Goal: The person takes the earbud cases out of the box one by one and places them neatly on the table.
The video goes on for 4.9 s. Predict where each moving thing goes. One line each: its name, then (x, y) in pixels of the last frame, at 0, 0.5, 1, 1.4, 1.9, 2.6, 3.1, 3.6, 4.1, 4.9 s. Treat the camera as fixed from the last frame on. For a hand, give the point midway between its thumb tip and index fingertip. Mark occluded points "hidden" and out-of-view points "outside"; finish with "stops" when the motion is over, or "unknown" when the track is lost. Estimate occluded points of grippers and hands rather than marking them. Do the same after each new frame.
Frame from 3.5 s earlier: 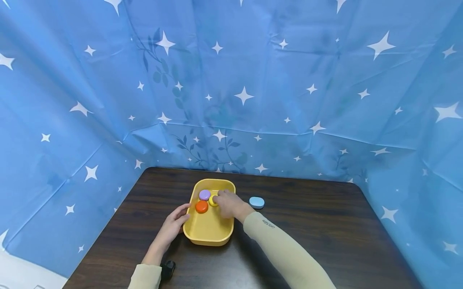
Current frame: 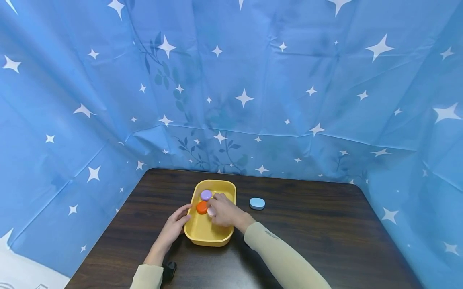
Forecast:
pale pink earbud case: (211, 211) (211, 210) (215, 209) (219, 209) (223, 209) (233, 208) (240, 207) (248, 206) (255, 205) (263, 204)
right hand: (212, 215) (213, 213) (217, 212) (220, 212) (224, 210) (231, 210) (239, 209) (248, 207) (255, 207) (263, 206)

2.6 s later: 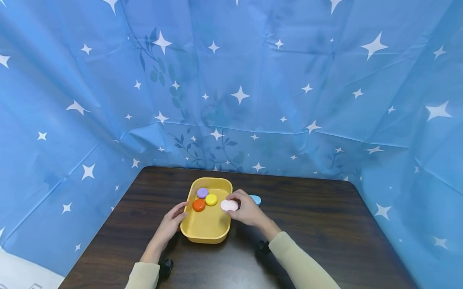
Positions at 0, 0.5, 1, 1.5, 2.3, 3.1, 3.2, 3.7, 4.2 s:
pale pink earbud case: (229, 206) (236, 204) (245, 203) (252, 203) (259, 201) (268, 199) stops
right hand: (228, 207) (236, 206) (245, 205) (252, 204) (259, 203) (268, 201) stops

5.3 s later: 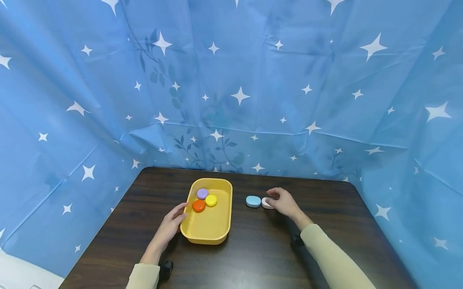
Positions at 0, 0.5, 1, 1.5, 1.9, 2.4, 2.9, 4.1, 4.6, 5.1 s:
right hand: (271, 197) (266, 195) (258, 194) (255, 198) (252, 201) (246, 200) (237, 198) (225, 201) (221, 200) (218, 200)

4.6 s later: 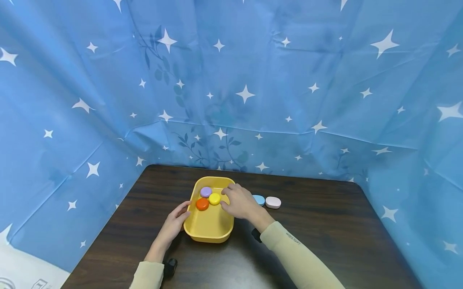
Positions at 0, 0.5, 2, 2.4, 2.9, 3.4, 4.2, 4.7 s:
right hand: (225, 199) (221, 199) (216, 196) (216, 197) (214, 199) (213, 202) (213, 206) (213, 206)

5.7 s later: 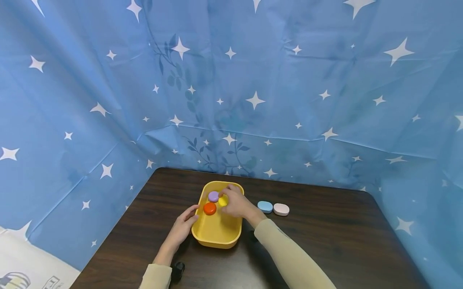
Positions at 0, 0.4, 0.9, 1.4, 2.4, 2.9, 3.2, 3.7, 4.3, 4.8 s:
round yellow earbud case: (224, 201) (226, 201) (231, 202) (235, 203) (247, 204) (252, 207) (256, 207) (265, 206) (274, 204) (281, 207)
right hand: (224, 205) (226, 204) (230, 204) (234, 205) (246, 206) (251, 208) (255, 208) (264, 208) (273, 206) (281, 208)

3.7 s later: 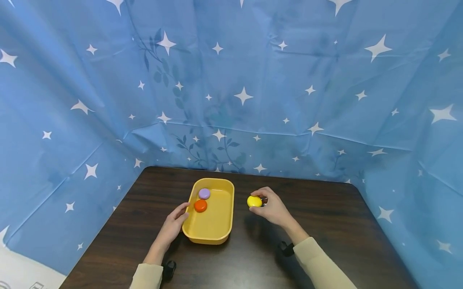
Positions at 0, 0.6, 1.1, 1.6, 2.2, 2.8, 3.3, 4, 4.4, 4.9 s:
round yellow earbud case: (255, 201) (264, 199) (270, 201) (276, 201) (277, 207) (281, 206) (285, 204) stops
right hand: (254, 203) (263, 201) (270, 202) (276, 202) (277, 207) (281, 206) (285, 204) stops

